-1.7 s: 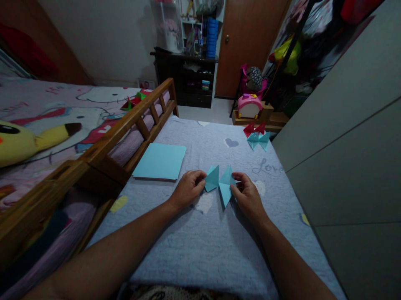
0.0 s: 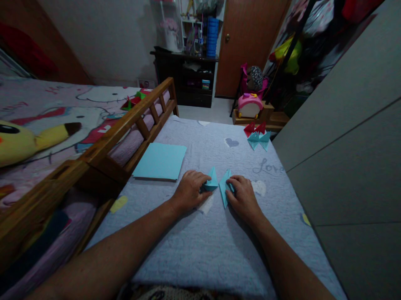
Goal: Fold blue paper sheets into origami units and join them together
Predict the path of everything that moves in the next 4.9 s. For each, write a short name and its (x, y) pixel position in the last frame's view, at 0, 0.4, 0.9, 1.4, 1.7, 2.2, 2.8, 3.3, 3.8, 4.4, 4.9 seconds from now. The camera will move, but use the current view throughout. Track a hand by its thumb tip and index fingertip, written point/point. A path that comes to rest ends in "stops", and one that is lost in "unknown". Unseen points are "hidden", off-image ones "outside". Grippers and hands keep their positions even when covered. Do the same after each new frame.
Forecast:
blue folded origami unit: (212, 181) (212, 181) (212, 181) (211, 181) (211, 181) (211, 181) (209, 189) (209, 192) (208, 202) (212, 195) (213, 194)
left hand: (212, 194)/(212, 183) (210, 191)/(212, 185) (211, 193)/(211, 185) (208, 191)/(211, 185) (208, 189)/(210, 186) (205, 180)/(209, 178) (210, 178)/(198, 159) (209, 184)/(209, 180) (212, 192)/(213, 191) (214, 197)/(216, 183) (217, 196)/(219, 186)
right hand: (228, 190)/(225, 183) (225, 194)/(224, 181) (225, 193)/(226, 178) (229, 188)/(229, 175) (229, 188)/(229, 176) (229, 188)/(228, 176) (219, 200)/(214, 192) (221, 204)/(212, 192) (217, 201)/(211, 198) (219, 196)/(218, 195) (221, 195)/(221, 187)

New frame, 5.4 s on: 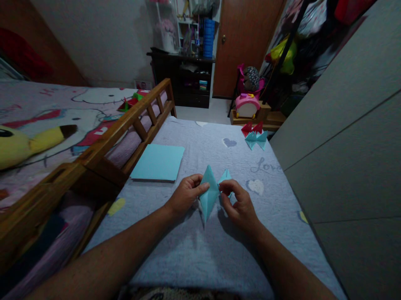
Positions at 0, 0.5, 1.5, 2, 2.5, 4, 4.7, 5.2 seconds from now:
blue folded origami unit: (209, 193) (209, 193) (212, 192) (213, 194) (217, 194) (218, 197) (218, 201) (216, 195)
left hand: (213, 185)/(211, 186) (211, 183)/(205, 172) (213, 187)/(211, 185) (214, 190)/(212, 185) (219, 193)/(214, 187) (213, 199)/(215, 197) (210, 198)/(214, 203) (213, 197)/(215, 200)
right hand: (223, 195)/(219, 190) (221, 194)/(219, 191) (220, 192)/(219, 189) (221, 193)/(219, 190) (214, 198)/(218, 197) (222, 201)/(221, 198) (221, 199)/(219, 198) (219, 197)/(218, 199)

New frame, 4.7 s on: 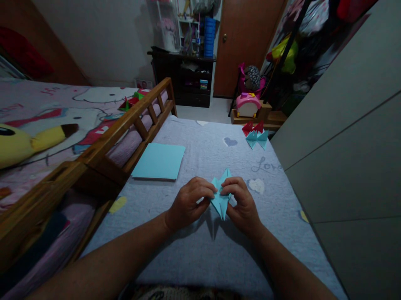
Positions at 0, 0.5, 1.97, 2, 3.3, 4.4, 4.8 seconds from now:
blue folded origami unit: (219, 200) (216, 194) (212, 191) (212, 191) (211, 194) (206, 185) (206, 186)
blue folded origami unit: (226, 178) (226, 178) (225, 183) (225, 183) (225, 184) (233, 187) (266, 157)
left hand: (211, 197)/(215, 201) (214, 196)/(216, 199) (217, 189)/(218, 186) (217, 189)/(218, 186) (213, 196)/(218, 182) (211, 184)/(212, 181) (210, 184)/(210, 182)
right hand: (222, 198)/(220, 196) (220, 196)/(218, 198) (230, 189)/(226, 186) (230, 188)/(226, 186) (232, 189)/(225, 188) (238, 184)/(233, 183) (269, 155)/(265, 154)

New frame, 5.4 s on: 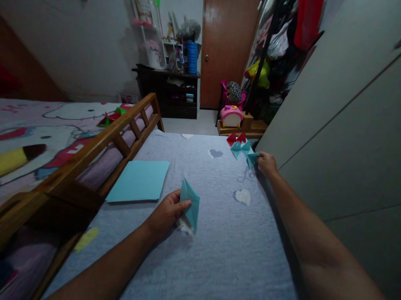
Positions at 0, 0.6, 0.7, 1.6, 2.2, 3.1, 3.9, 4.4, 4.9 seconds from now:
blue folded origami unit: (190, 204) (190, 203) (190, 203) (199, 206) (197, 210) (197, 218) (198, 221) (200, 224) (199, 226)
left hand: (194, 203)/(195, 199) (194, 202)/(194, 199) (194, 202)/(194, 199) (202, 204)/(199, 195) (198, 206)/(201, 195) (204, 213)/(204, 210) (206, 213)/(208, 214) (207, 218)/(207, 221) (207, 219)/(209, 220)
right hand: (257, 156)/(253, 156) (256, 156)/(253, 158) (256, 157)/(253, 158) (200, 206)/(199, 204) (201, 204)/(201, 209) (201, 200)/(202, 206) (201, 202)/(206, 206) (202, 207)/(205, 201) (198, 208)/(205, 210)

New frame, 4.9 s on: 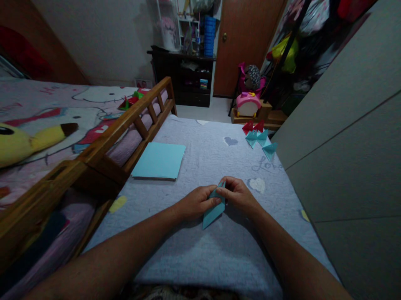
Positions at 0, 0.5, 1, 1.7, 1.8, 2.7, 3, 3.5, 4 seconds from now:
blue folded origami unit: (214, 206) (216, 201) (217, 202) (217, 204) (218, 198) (213, 191) stops
left hand: (222, 200)/(224, 202) (223, 195)/(221, 200) (222, 195)/(221, 200) (222, 197)/(216, 207) (220, 193)/(216, 202) (209, 189)/(212, 186) (204, 194)/(213, 188) (210, 188)/(209, 188) (207, 185)/(206, 186)
right hand: (216, 189)/(220, 193) (218, 187)/(218, 189) (219, 184)/(225, 194) (230, 171)/(230, 180) (231, 171)/(229, 177) (221, 189)/(216, 190) (224, 195)/(214, 189) (217, 186)/(216, 190) (218, 184)/(218, 188)

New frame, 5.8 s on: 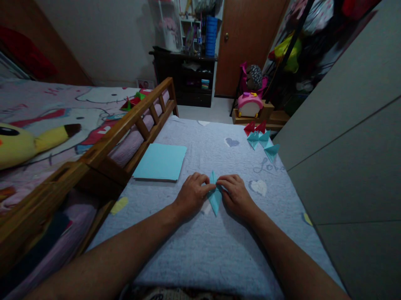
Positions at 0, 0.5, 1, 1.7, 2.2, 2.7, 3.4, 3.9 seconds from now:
blue folded origami unit: (214, 193) (215, 194) (215, 196) (215, 198) (216, 199) (214, 194) (211, 196) (212, 183)
left hand: (211, 190)/(216, 188) (214, 197)/(219, 193) (214, 198)/(218, 196) (215, 199)/(219, 198) (213, 199)/(220, 197) (209, 193)/(218, 192) (211, 191)/(208, 176) (211, 180)/(208, 179)
right hand: (222, 190)/(214, 187) (221, 189)/(212, 183) (221, 191)/(211, 183) (216, 193)/(209, 184) (214, 189)/(210, 178) (219, 183)/(219, 175) (218, 191)/(217, 189) (215, 193)/(217, 179)

